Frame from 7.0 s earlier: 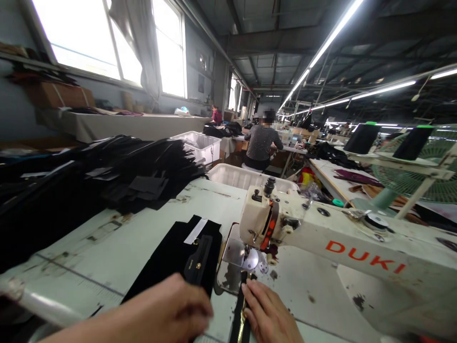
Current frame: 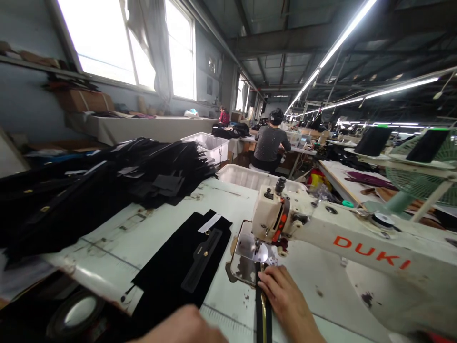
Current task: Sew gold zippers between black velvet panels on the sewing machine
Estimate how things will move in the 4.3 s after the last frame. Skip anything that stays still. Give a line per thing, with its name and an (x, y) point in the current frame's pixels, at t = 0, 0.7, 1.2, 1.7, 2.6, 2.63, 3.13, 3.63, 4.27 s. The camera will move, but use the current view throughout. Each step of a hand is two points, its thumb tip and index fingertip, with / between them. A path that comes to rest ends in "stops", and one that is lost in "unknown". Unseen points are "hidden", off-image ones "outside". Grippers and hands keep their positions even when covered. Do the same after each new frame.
gold zipper with black tape: (264, 313) (262, 304) (260, 303) (260, 301) (258, 287) (258, 286) (260, 282) (258, 318) (287, 310)
black velvet panel with leather flap and white label: (182, 270) (222, 287) (223, 280) (225, 278) (225, 263) (225, 262) (225, 261) (215, 286) (218, 272)
left hand: (232, 327)/(231, 328) (248, 259)/(252, 243) (250, 300)/(265, 270) (248, 302)/(264, 269) (244, 279)/(262, 255) (244, 279)/(262, 254) (243, 276)/(262, 253) outside/(251, 316) (232, 295)/(238, 298)
right hand: (264, 281)/(256, 278) (265, 289)/(258, 274) (264, 292)/(257, 276) (264, 292)/(257, 274) (262, 272)/(258, 258) (262, 272)/(258, 259) (262, 271)/(259, 257) outside/(256, 324) (297, 328)/(282, 315)

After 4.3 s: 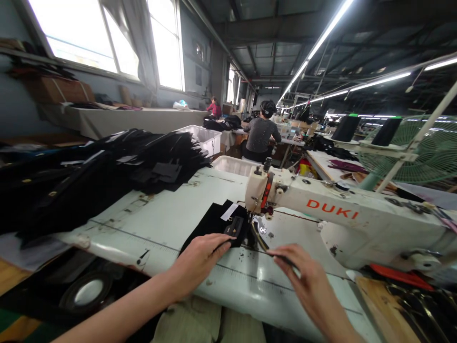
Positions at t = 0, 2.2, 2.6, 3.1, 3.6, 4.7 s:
gold zipper with black tape: (270, 252) (250, 246) (249, 237) (249, 243) (249, 252) (249, 226)
black velvet panel with leather flap and white label: (216, 233) (217, 225) (219, 224) (219, 226) (221, 229) (222, 217)
left hand: (229, 245)/(233, 249) (242, 257)/(258, 249) (241, 256)/(259, 247) (242, 277)/(256, 259) (248, 301)/(258, 262) (236, 263)/(255, 244)
right hand: (276, 261)/(266, 257) (261, 243)/(247, 231) (260, 226)/(255, 226) (261, 224)/(257, 224) (257, 219)/(256, 217) unknown

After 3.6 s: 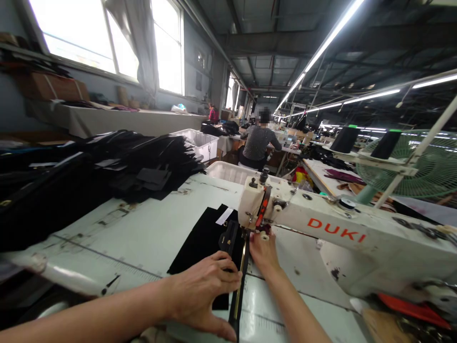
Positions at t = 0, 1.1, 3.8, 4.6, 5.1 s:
gold zipper with black tape: (240, 278) (241, 247) hidden (242, 277) (241, 282)
black velvet panel with leather flap and white label: (208, 252) (210, 236) hidden (280, 283) (279, 284)
black velvet panel with strap: hidden hidden (131, 170) (198, 267) (200, 272)
left hand: outside/(250, 296) (223, 298)/(247, 272) (155, 161)/(153, 154) (204, 300)/(212, 305) (227, 297)/(241, 260)

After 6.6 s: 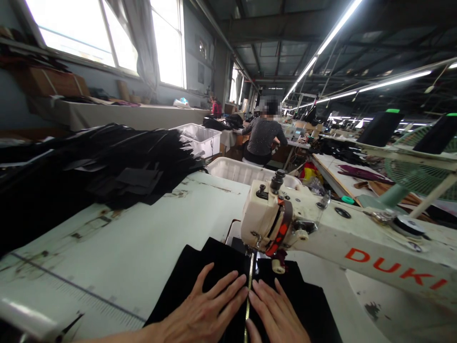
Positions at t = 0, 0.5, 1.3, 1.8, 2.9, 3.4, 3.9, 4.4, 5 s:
gold zipper with black tape: (248, 300) (249, 299) (248, 296) (245, 292) hidden hidden (260, 321) (247, 310) (246, 308)
black velvet panel with leather flap and white label: (295, 307) (295, 306) (290, 298) (287, 293) hidden hidden outside outside outside
black velvet panel with strap: (200, 291) (201, 290) (206, 280) (204, 279) hidden hidden (201, 308) (184, 323) (188, 316)
left hand: outside/(257, 295) (235, 339)/(253, 295) (230, 317)/(251, 271) (231, 307)/(253, 265) unknown
right hand: (253, 314)/(247, 294) (253, 313)/(248, 295) (255, 291)/(249, 273) (257, 289)/(249, 270) unknown

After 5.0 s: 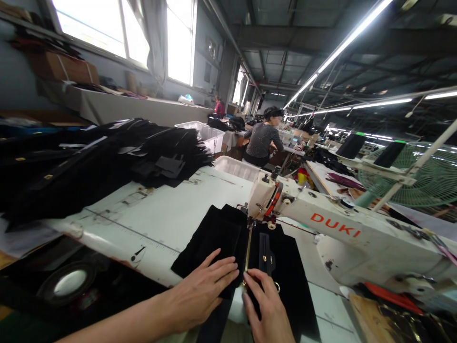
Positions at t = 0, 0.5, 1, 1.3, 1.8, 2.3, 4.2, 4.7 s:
gold zipper with black tape: (248, 252) (247, 251) (249, 251) (248, 253) (249, 250) (249, 250) (250, 232) (251, 226)
black velvet panel with leather flap and white label: (282, 279) (281, 277) (283, 276) (283, 276) (284, 275) (283, 274) hidden (277, 242)
black velvet panel with strap: (212, 252) (211, 250) (213, 251) (213, 250) (214, 249) (214, 247) (225, 225) (228, 216)
left hand: (210, 297)/(242, 275) (210, 296)/(244, 280) (214, 297)/(244, 281) (222, 292)/(247, 283) (218, 289)/(243, 277) (223, 291)/(247, 284) (231, 265)/(251, 252) (233, 249)/(251, 239)
right hand: (249, 293)/(244, 273) (250, 290)/(242, 278) (248, 277)/(242, 285) (247, 282)/(245, 269) (250, 282)/(242, 279) (249, 279)/(241, 280) unknown

